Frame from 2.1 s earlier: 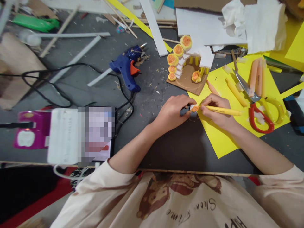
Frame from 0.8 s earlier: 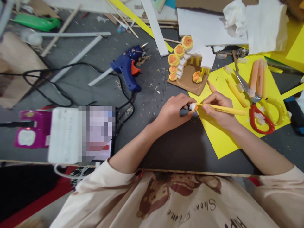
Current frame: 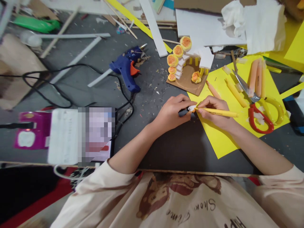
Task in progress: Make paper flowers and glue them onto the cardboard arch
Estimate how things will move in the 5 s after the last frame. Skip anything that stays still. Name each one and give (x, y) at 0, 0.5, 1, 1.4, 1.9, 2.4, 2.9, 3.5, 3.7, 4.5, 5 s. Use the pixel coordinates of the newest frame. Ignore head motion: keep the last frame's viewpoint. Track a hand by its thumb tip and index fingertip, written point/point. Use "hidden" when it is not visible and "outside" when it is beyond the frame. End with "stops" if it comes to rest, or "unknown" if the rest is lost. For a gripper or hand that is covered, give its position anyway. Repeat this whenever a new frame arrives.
golden yellow marker: (218, 111) (219, 111) (217, 111) (227, 108) (217, 113) (212, 89) stops
bright yellow marker: (264, 81) (264, 81) (264, 81) (264, 81) (264, 81) (265, 82) (236, 102) (232, 93) (236, 93) (205, 122) (233, 110)
right hand: (195, 110)/(200, 112) (195, 109)/(201, 111) (197, 108)/(202, 111) (203, 100)/(205, 107) (215, 100)/(203, 98) (256, 78)/(262, 79) (226, 99)/(226, 93) (228, 90)/(226, 98) (232, 93)/(228, 97) (203, 119)/(198, 113) (209, 104)/(209, 105)

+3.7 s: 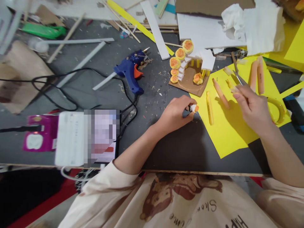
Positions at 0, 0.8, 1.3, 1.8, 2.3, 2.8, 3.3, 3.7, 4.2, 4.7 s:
bright yellow marker: (237, 94) (208, 122) (235, 110) (220, 109) (219, 109) (224, 106) (223, 107) (226, 105) (224, 106) (226, 107)
right hand: (233, 94)/(229, 97) (206, 120)/(200, 113) (211, 105)/(211, 105) (198, 110)/(203, 110) (199, 108)/(204, 109) (202, 104)/(206, 108) (200, 105)/(204, 109) (200, 103)/(206, 107) (200, 104)/(206, 109) (204, 101)/(198, 104)

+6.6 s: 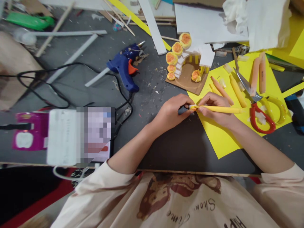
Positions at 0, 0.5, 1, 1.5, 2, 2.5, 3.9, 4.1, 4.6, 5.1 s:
bright yellow marker: (220, 110) (220, 110) (225, 107) (221, 110) (223, 109) (220, 109) (227, 105) (224, 108) stops

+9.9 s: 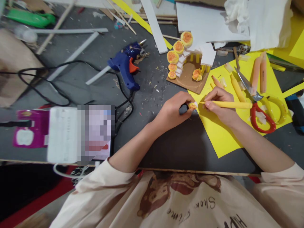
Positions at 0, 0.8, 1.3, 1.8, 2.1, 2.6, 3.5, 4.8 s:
bright yellow marker: (228, 104) (223, 108) (222, 109) (223, 108) (225, 107) (220, 109) stops
right hand: (200, 102)/(208, 104) (196, 108)/(205, 108) (196, 108)/(203, 108) (196, 108)/(204, 109) (198, 106)/(205, 109) (196, 109)/(203, 109) (197, 108)/(202, 108) (199, 108)/(203, 109)

